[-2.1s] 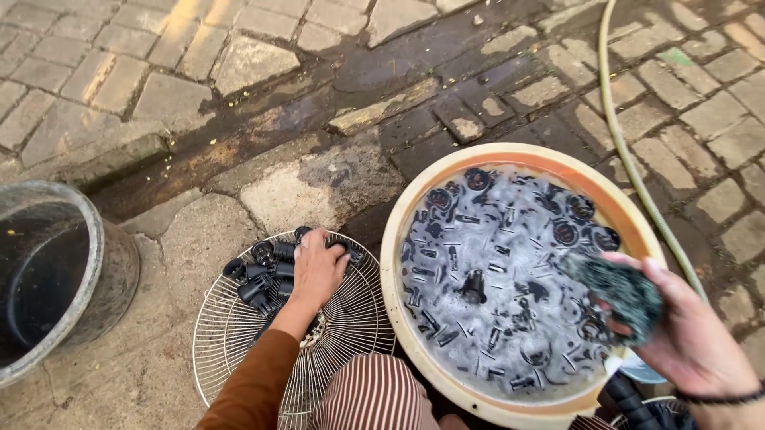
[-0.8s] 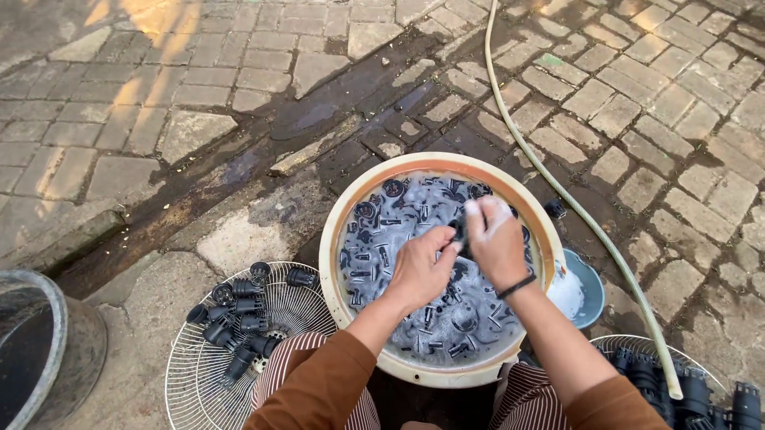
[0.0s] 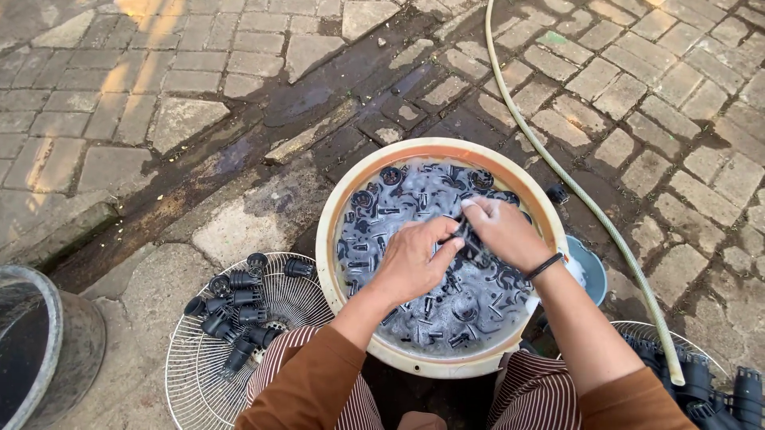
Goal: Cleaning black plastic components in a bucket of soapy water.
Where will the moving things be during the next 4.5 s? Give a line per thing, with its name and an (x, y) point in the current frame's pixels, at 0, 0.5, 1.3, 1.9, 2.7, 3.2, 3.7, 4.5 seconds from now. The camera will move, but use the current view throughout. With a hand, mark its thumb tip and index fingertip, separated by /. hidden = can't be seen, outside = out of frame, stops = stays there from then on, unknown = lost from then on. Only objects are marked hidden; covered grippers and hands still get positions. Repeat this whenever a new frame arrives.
green scouring pad: (471, 234) (509, 206) (493, 209) (477, 223) (486, 235) (460, 264) (478, 234) (495, 221)
black plastic socket: (461, 229) (487, 221) (463, 256) (442, 224) (437, 239) (439, 236) (431, 233) (430, 221)
left hand: (459, 243)/(456, 235) (460, 229)/(465, 217) (456, 243)/(457, 235) (458, 250)/(463, 195) (445, 218)/(455, 219) (450, 214)/(453, 223) (437, 202)/(443, 218) (427, 194)/(439, 205)
right hand: (465, 208)/(462, 216) (491, 191)/(479, 198) (503, 186)/(493, 190) (484, 232)/(476, 210) (470, 247)/(464, 226) (451, 252)/(451, 259) (465, 240)/(467, 217) (516, 196)/(508, 201)

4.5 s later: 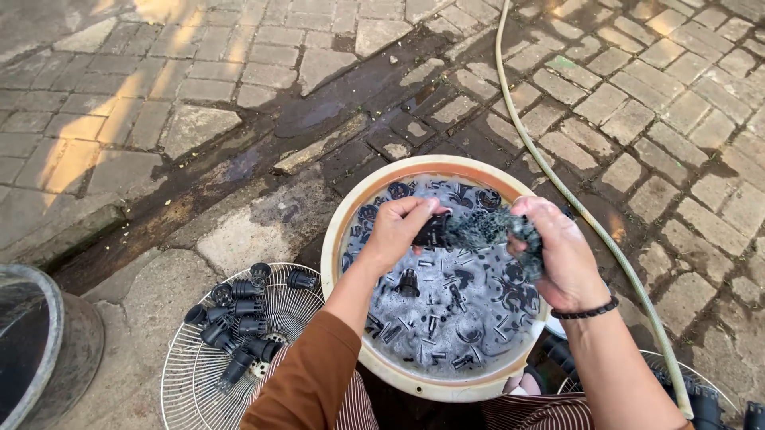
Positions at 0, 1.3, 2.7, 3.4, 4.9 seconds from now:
green scouring pad: (500, 233) (479, 219) (413, 268) (376, 287) (447, 265)
black plastic socket: (435, 231) (451, 295) hidden hidden hidden
black plastic socket: (263, 349) (263, 349) (302, 303) (292, 313) (434, 247)
left hand: (433, 204)/(444, 214) (456, 210)/(483, 202) (312, 314)/(303, 296) (293, 297)/(298, 301) (438, 248)/(435, 254)
right hand: (522, 208)/(514, 213) (478, 209)/(476, 189) (406, 244)/(395, 252) (368, 270)/(361, 272) (443, 236)/(449, 230)

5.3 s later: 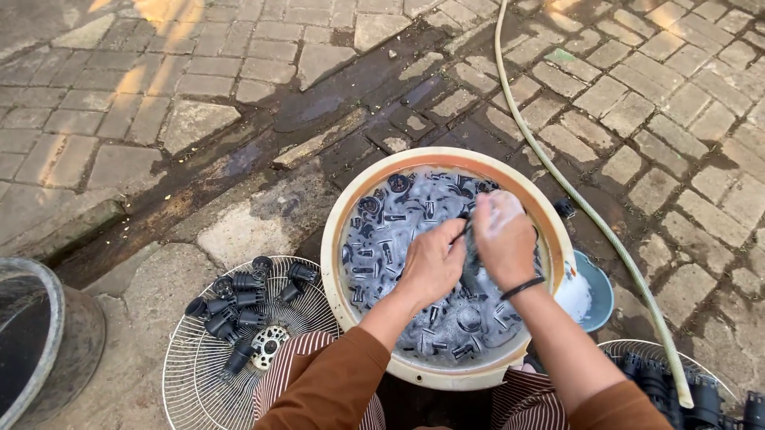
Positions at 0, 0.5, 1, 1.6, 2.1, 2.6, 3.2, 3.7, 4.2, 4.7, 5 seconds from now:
green scouring pad: (475, 245) (483, 247) (525, 261) (511, 209) (483, 201) (467, 221) (460, 229) (456, 240) (447, 240) (459, 242) (489, 207)
black plastic socket: (465, 225) (468, 227) (487, 241) (448, 245) (441, 216) (430, 228) (429, 227) (429, 237) (426, 232) (430, 234) (398, 200)
left hand: (467, 238)/(469, 231) (465, 249)/(473, 240) (465, 241)/(477, 228) (456, 246)/(448, 235) (452, 238)/(447, 200) (436, 205)/(443, 214) (430, 209)/(437, 214) (436, 216)/(435, 227) (426, 206)/(434, 212) (433, 210)/(437, 215) (382, 176)/(398, 169)
right hand: (483, 198)/(484, 209) (471, 205)/(460, 220) (475, 208)/(458, 217) (526, 173)/(504, 189) (469, 213)/(484, 185) (457, 236)/(462, 198) (455, 246)/(452, 223) (448, 256)/(448, 240) (448, 251)/(443, 238) (451, 248)/(450, 233) (506, 208)/(492, 194)

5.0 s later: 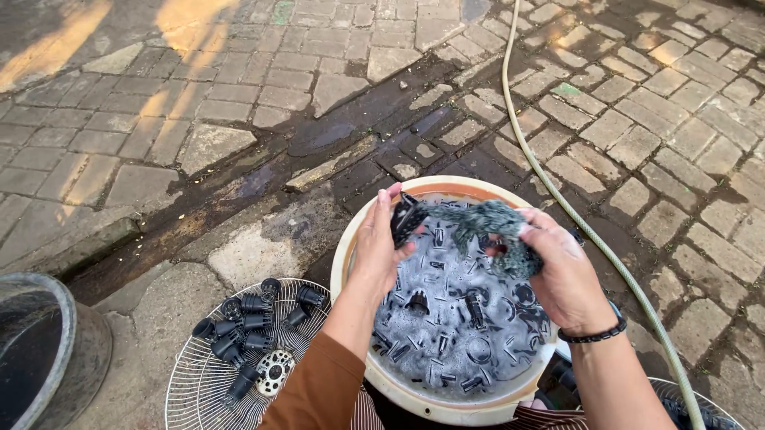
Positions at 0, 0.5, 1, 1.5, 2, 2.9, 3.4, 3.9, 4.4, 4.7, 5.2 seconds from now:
green scouring pad: (496, 232) (478, 229) (476, 255) (474, 278) (498, 246) (420, 293) (435, 273) (434, 280) (465, 248) (473, 245) (521, 245)
black plastic socket: (406, 221) (457, 242) (458, 227) (472, 249) (443, 211) (391, 218) (405, 273) stops
black plastic socket: (296, 317) (296, 317) (296, 317) (296, 317) (296, 317) (296, 317) hidden hidden hidden (351, 299) (386, 339)
left hand: (391, 197)/(407, 191) (454, 235)/(450, 235) (450, 238)/(456, 238) (453, 236)/(466, 223) (423, 218)/(415, 213) (363, 224)/(373, 222) (346, 297)/(343, 282) (307, 321)/(315, 317) (307, 314)/(306, 308) (350, 278)/(344, 279) (392, 321)/(387, 301)
right hand: (513, 234)/(499, 219) (480, 227)/(483, 219) (459, 235)/(468, 235) (479, 230)/(461, 233) (508, 228)/(489, 222) (404, 259)/(416, 260) (416, 247)/(427, 246) (421, 256)/(430, 269) (464, 226)/(461, 225) (469, 236)/(471, 215) (516, 234)/(512, 213)

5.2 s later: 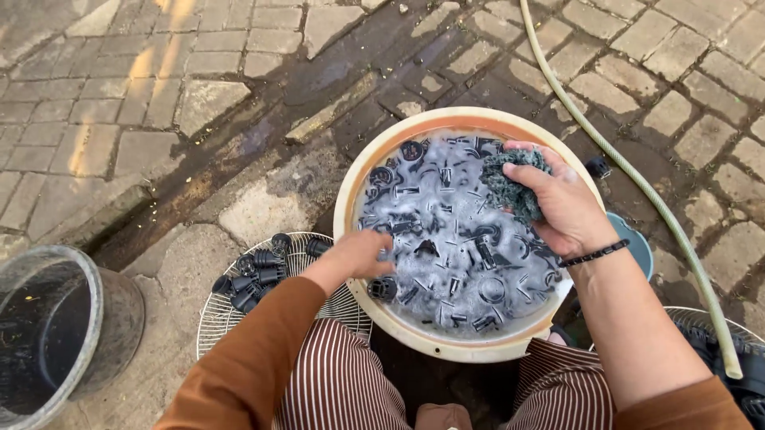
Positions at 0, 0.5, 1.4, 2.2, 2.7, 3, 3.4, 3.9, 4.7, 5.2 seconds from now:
green scouring pad: (514, 183) (517, 180) hidden (500, 195) (510, 161) (483, 160) (479, 166) (474, 173) (491, 194) (471, 195)
black plastic socket: (381, 288) (399, 267) (448, 211) (455, 193) (438, 170) (471, 222) (460, 203) (444, 175) (442, 193) (426, 199)
left hand: (392, 270)/(388, 252) (388, 291)/(393, 269) (455, 214)/(467, 208) (451, 210)/(464, 194) (417, 174)/(420, 168) (458, 212)/(453, 208) (438, 200)/(455, 191) (434, 181)/(453, 182) (454, 204)/(446, 178) (436, 182)/(447, 173)
right hand: (507, 170)/(504, 148) (511, 167)/(507, 146) (441, 185)/(455, 182) (506, 161)/(493, 163) (545, 128)/(522, 141) (507, 112)/(490, 125) (417, 195)/(429, 187) (492, 141)/(484, 153) (487, 187)/(471, 156) (470, 194)/(456, 165)

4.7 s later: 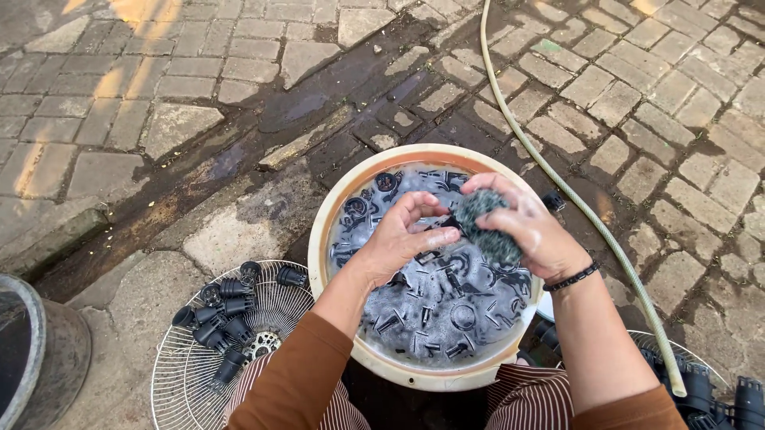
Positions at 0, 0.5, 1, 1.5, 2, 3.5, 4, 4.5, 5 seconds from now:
green scouring pad: (488, 225) (470, 225) (476, 224) (450, 218) (452, 228) (477, 261) (523, 221) (469, 226) (424, 247)
black plastic socket: (447, 223) (434, 228) (438, 229) (418, 221) (420, 223) (429, 255) (455, 293) (478, 325) (478, 325)
left hand: (451, 233)/(441, 208) (433, 211)/(442, 203) (440, 208)/(446, 203) (421, 198)/(423, 197) (412, 185)/(425, 207) (424, 232)/(417, 242) (458, 267)/(452, 232) (329, 250)/(332, 240) (288, 297)/(280, 288)
right hand: (485, 218)/(469, 189) (469, 224)/(455, 197) (470, 217)/(473, 194) (441, 248)/(447, 196) (448, 246)/(454, 209) (502, 275)/(498, 280) (537, 212)/(508, 192) (493, 209)/(467, 202) (436, 235)/(421, 231)

